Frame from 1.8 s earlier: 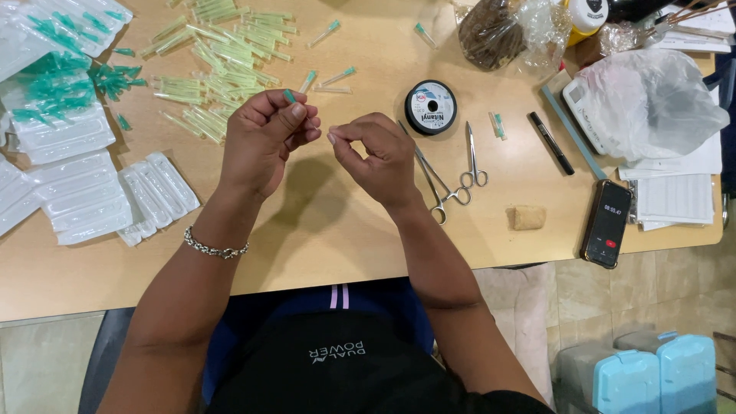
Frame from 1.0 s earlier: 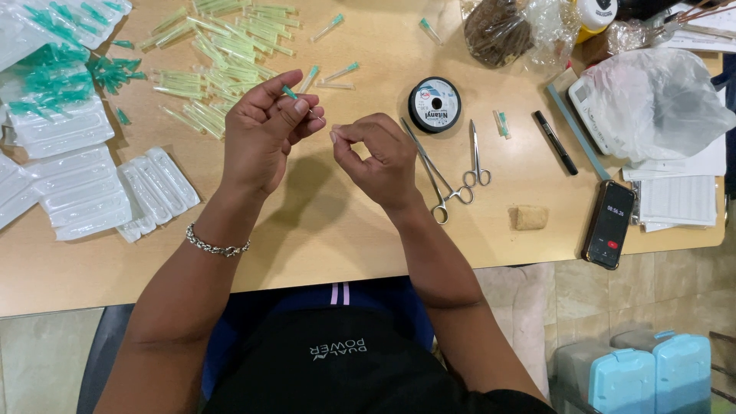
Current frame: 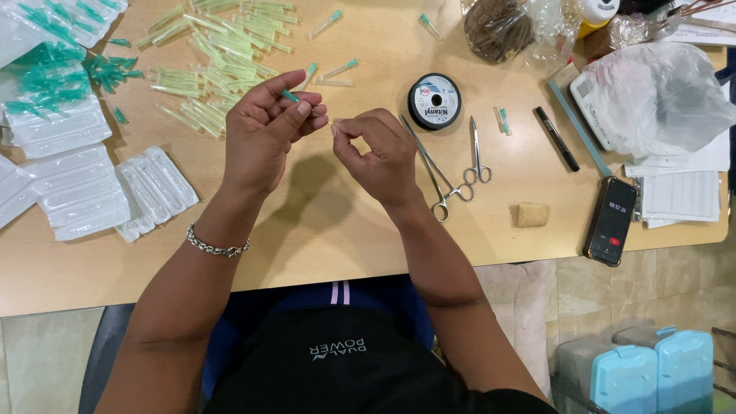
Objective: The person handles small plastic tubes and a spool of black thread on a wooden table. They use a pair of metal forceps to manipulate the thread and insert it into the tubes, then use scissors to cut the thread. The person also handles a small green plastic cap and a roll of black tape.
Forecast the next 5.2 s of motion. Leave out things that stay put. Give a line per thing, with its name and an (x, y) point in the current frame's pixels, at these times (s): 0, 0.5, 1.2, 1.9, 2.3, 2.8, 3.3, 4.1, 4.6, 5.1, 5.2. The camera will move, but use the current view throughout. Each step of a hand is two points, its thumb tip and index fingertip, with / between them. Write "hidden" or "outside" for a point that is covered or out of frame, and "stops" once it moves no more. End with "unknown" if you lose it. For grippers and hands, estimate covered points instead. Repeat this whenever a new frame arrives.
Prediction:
needle with green hub: (293, 99) (293, 100) (294, 100) (295, 100) (282, 93) (287, 96) (299, 103) (344, 143) stops
left hand: (306, 104)/(304, 76) (307, 104)/(304, 77) (306, 105)/(304, 78) (307, 105)/(300, 75) (295, 97)/(280, 67) (299, 102)/(281, 70) (310, 109)/(292, 73) (350, 156)/(336, 105) (345, 147)/(346, 128) (344, 143)/(347, 127) (346, 148)/(349, 134)
right hand: (341, 123)/(340, 132) (340, 124)/(341, 133) (341, 122)/(341, 132) (326, 128)/(330, 117) (333, 130)/(347, 121) (328, 137)/(343, 110) (330, 132)/(341, 116) (341, 125)/(340, 127) (496, 71)/(490, 70) (344, 121)/(335, 116) (345, 115)/(343, 113)

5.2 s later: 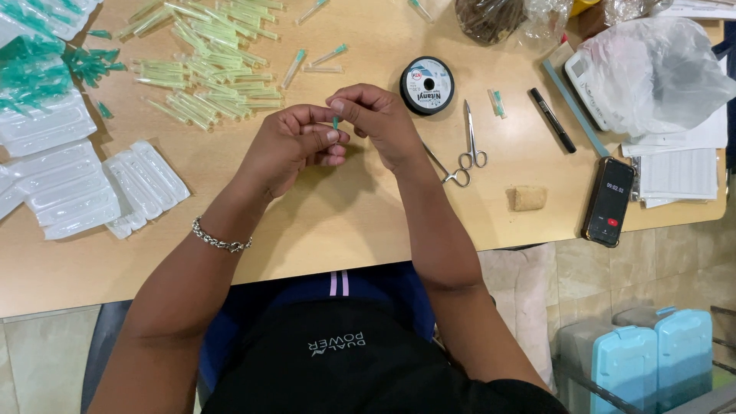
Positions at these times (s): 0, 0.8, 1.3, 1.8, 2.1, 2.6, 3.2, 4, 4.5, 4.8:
needle with green hub: (336, 125) (333, 123) (333, 123) (334, 124) (333, 123) (334, 124) (299, 95) (284, 96) (283, 87) (283, 90)
long metal forceps: (437, 163) (437, 163) (437, 163) (437, 163) (437, 163) (437, 163) (434, 160) (432, 159) (433, 164) (355, 188)
left hand: (338, 136)/(340, 121) (336, 135)/(341, 117) (337, 135)/(340, 116) (336, 134)/(340, 116) (336, 134)/(339, 117) (336, 134)/(340, 116) (299, 96)/(302, 85) (271, 93)/(269, 81) stops
right hand: (336, 102)/(334, 100) (356, 87)/(353, 85) (354, 92)/(353, 91) (361, 87)/(359, 87) (346, 100)/(346, 98) (344, 100)/(337, 97) (351, 127)/(339, 117) (436, 205)/(455, 173) (413, 207)/(438, 198) (349, 260)/(357, 222)

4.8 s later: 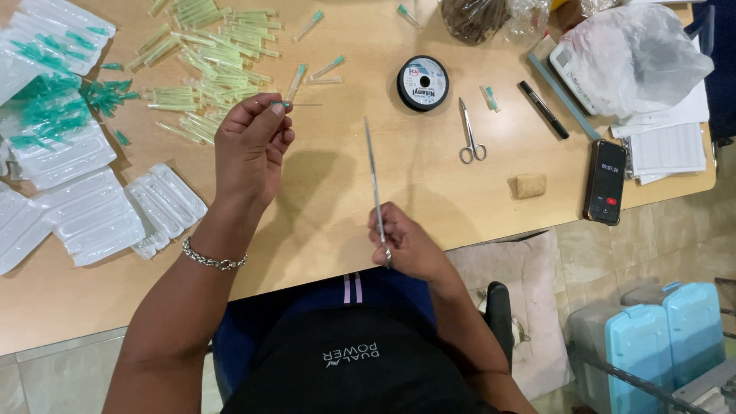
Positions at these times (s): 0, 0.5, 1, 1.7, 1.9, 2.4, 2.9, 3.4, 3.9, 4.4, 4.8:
needle with green hub: (294, 106) (316, 120) (321, 122) (323, 123) (322, 123) (321, 123) (323, 124) (322, 124) (324, 124) (324, 126) (317, 126)
long metal forceps: (376, 190) (326, 176) (330, 175) stops
left hand: (283, 107)/(278, 99) (305, 122)/(302, 115) (310, 124)/(309, 115) (311, 127)/(312, 125) (311, 126)/(310, 125) (312, 126)/(311, 128) (313, 128)/(312, 129) (314, 127)/(313, 129) (315, 128)/(314, 129) (316, 131)/(318, 130) (311, 129)/(310, 133)
right hand: (368, 262)/(371, 225) (319, 237)/(326, 224) (319, 229)/(332, 226) (326, 237)/(336, 227) (327, 237)/(336, 227) (325, 234)/(336, 227) (328, 235)/(338, 227) (327, 232)/(337, 226) (327, 233)/(337, 226) (330, 234)/(339, 233) (334, 233)/(340, 239)

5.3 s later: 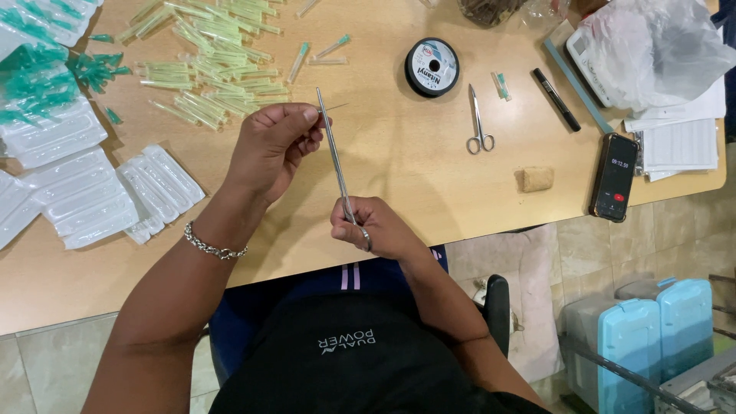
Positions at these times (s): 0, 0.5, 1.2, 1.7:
needle with green hub: (325, 110) (309, 92) (332, 115) (351, 142)
long metal forceps: (338, 168) (371, 179) (426, 149) (426, 149)
left hand: (318, 113)/(318, 116) (296, 98)/(303, 96) (319, 121)/(331, 125) (340, 141)/(346, 148)
right hand: (327, 226)/(336, 227) (368, 245)/(380, 213) (398, 170)/(401, 160) (359, 136)/(359, 137)

